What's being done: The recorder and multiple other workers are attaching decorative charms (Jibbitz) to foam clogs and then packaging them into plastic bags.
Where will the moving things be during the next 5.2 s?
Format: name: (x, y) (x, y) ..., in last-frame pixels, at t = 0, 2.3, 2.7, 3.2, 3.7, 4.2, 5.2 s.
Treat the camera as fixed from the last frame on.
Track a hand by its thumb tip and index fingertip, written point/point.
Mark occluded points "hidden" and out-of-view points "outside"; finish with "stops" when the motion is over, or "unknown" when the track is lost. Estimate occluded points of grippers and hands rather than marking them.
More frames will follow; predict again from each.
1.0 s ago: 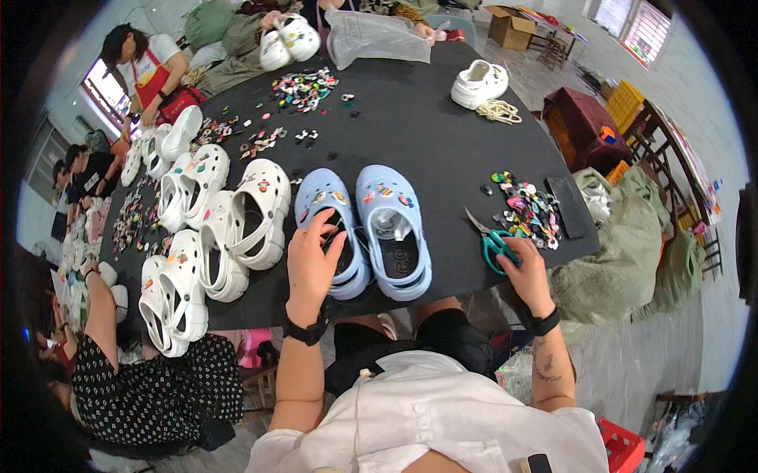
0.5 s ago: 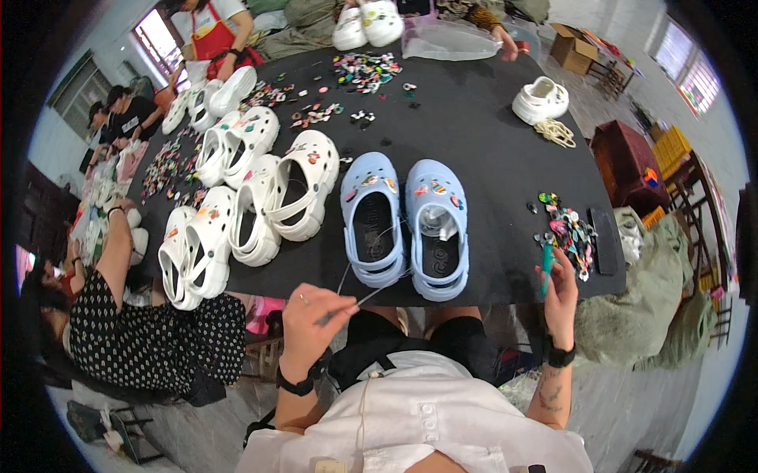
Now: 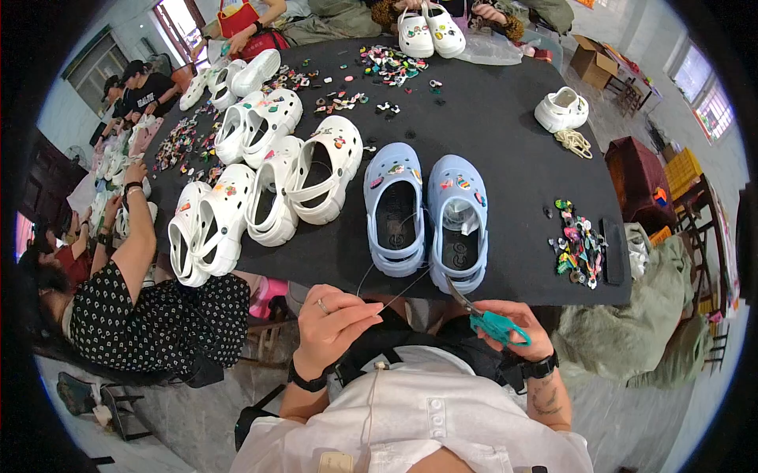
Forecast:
teal-handled scissors: (486, 319) (532, 258) stops
thin clear plastic string: (385, 298) (500, 313) hidden hidden hidden hidden hidden
left hand: (377, 321)/(376, 308) (434, 358)/(448, 336) (344, 270)/(394, 246) (452, 356)/(482, 304) (454, 369)/(476, 302) (447, 359)/(465, 294) (447, 350)/(463, 289)
right hand: (515, 335)/(477, 303) (516, 334)/(518, 328) (540, 401)/(547, 393) (460, 338)/(455, 319) (456, 325)/(453, 319) (446, 323)/(443, 317) (447, 327)/(445, 314)

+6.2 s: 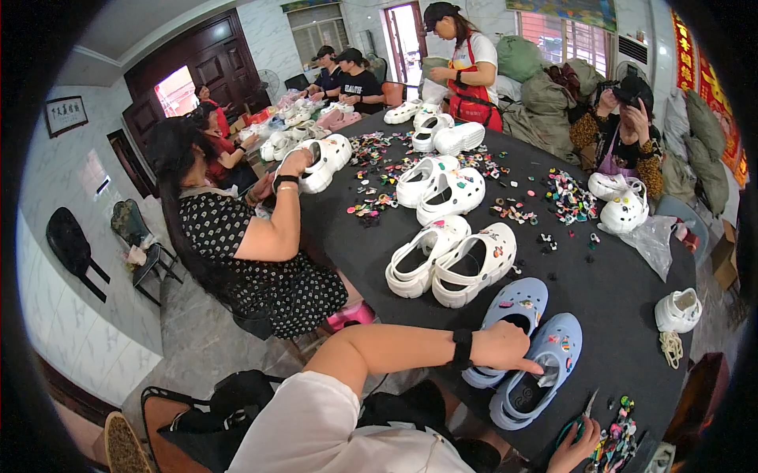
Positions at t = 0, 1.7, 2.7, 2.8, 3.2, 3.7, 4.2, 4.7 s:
light blue clog with pink square charm: (507, 325) (520, 401) (539, 396) stops
light blue clog with rainbow heart charm: (539, 370) (477, 364) (522, 347) (520, 345) stops
left hand: (537, 374)/(501, 354) (522, 372)/(526, 362) (504, 345)/(516, 318) (499, 348)/(511, 321) (464, 376)/(482, 349) (291, 470)/outside (300, 459)/outside (310, 455)/outside
right hand: (574, 430)/(586, 419) (578, 433)/(587, 423) (577, 426)/(587, 418) (578, 426)/(588, 418) (580, 429)/(592, 424) outside outside outside

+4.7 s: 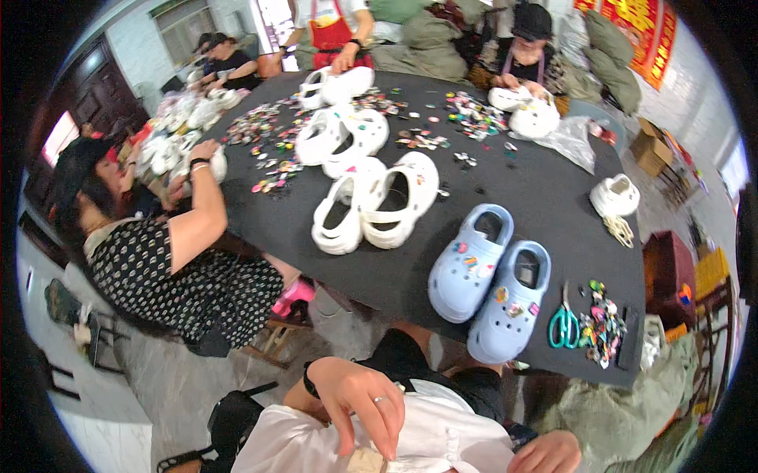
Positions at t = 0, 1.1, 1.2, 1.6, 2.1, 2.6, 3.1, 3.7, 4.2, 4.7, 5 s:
small round silver charm: hidden (585, 346) (585, 346) (586, 353) (589, 350) (585, 351) (586, 350) (536, 342) (505, 324) stops
left hand: (332, 453)/(385, 453) (441, 298)/(433, 261) (441, 298)/(433, 261) (441, 297)/(433, 262) (439, 298)/(431, 263) (438, 299)/(429, 263) (459, 319)/(454, 270) (460, 344)/(471, 313) (470, 362)/(482, 330) stops
right hand: outside (581, 351)/(592, 344) (581, 351)/(592, 346) (581, 356)/(589, 356) (585, 354)/(591, 355) (580, 358)/(584, 355) (582, 354)/(588, 351) (532, 348)/(540, 339) (505, 330)/(509, 326) (503, 326)/(541, 293) (503, 325)/(535, 291)

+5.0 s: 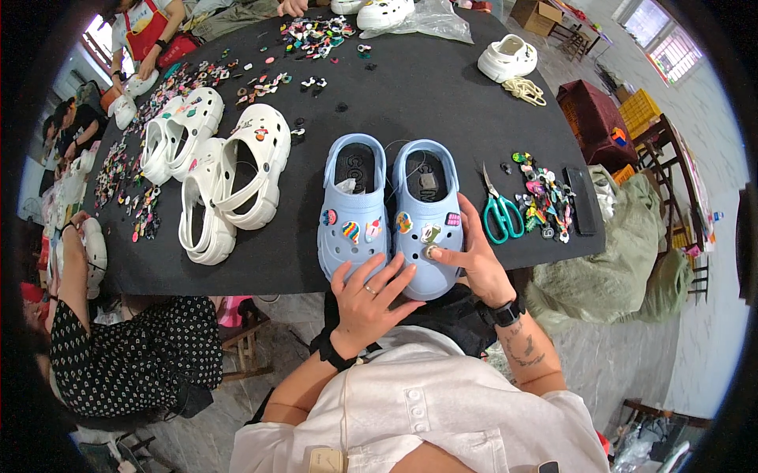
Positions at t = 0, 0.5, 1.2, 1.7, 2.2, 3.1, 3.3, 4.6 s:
left hand: (417, 304)/(411, 271) (416, 305)/(409, 272) (416, 303)/(410, 268) (425, 302)/(415, 270) (405, 262)/(412, 193) (418, 260)/(427, 241) (418, 255)/(421, 238) (423, 239)/(426, 228)
right hand: (431, 254)/(455, 197) (424, 253)/(454, 195) (431, 259)/(441, 249) (426, 258)/(436, 247) (423, 260)/(433, 249) (427, 257)/(464, 197) (427, 256)/(456, 189) (422, 257)/(432, 243)

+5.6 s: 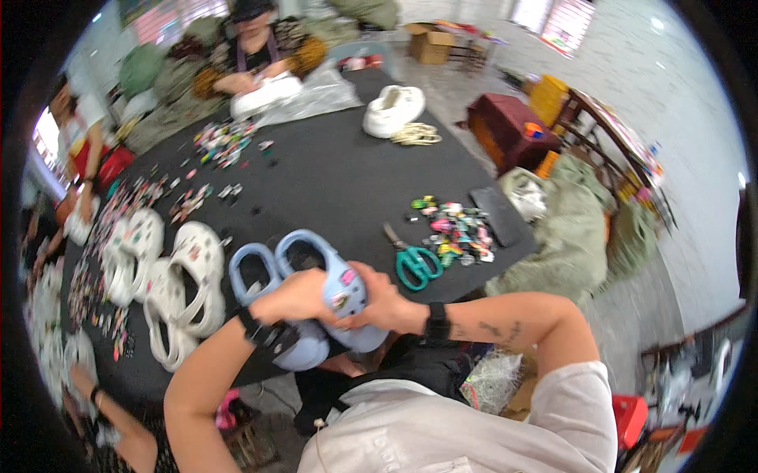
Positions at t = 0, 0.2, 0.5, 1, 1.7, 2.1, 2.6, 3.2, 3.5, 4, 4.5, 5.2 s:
light blue clog with pink square charm: (333, 289) (334, 285) (336, 285) (337, 285) (330, 290) (346, 283) (338, 288) (329, 266) (84, 270) (150, 352) stops
light blue clog with rainbow heart charm: (275, 305) (275, 305) (275, 305) (275, 305) (275, 305) (275, 305) (275, 307) (270, 316) (135, 328) (123, 366) (132, 361) (132, 361)
small round silver charm: (333, 322) (340, 319) (341, 320) (342, 320) (334, 321) (355, 318) (344, 321) (328, 303) hidden hidden hidden hidden
left hand: (340, 325)/(340, 299) (340, 323)/(341, 297) (338, 321)/(338, 297) (340, 320)/(341, 294) (333, 322)/(334, 296) (344, 316)/(324, 264) (324, 311)/(299, 268) (282, 279)/(284, 278) (91, 337)/(99, 316) (115, 364)/(122, 355) (109, 374)/(109, 361) (345, 306)/(327, 278)
right hand: (344, 325)/(351, 265) (343, 326)/(350, 263) (345, 327)/(350, 264) (345, 325)/(353, 262) (340, 328)/(349, 268) (360, 327)/(370, 273) (380, 288)/(377, 268) (396, 263)/(391, 266) (389, 267)/(386, 272) (388, 272)/(386, 276) (376, 278)/(378, 279) (491, 292)/(485, 291)

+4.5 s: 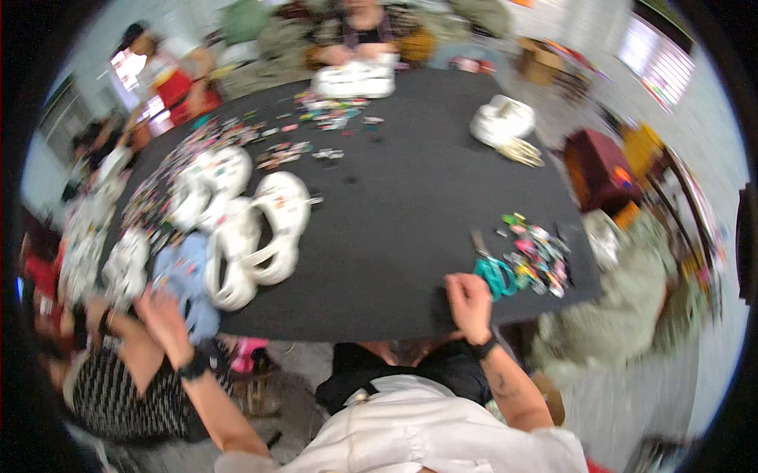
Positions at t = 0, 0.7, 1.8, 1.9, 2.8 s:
plastic bag with white clogs: hidden hidden (595, 246) (605, 248) (683, 263)
left hand: (146, 295)/(151, 283) (413, 299)/(405, 268) (420, 316)/(423, 287) (422, 316)/(425, 287) (437, 304)/(434, 279)
right hand: (452, 281)/(452, 282) (552, 326)/(546, 324) (600, 253)/(605, 258) (602, 254)/(606, 262) (741, 240)/(739, 219)

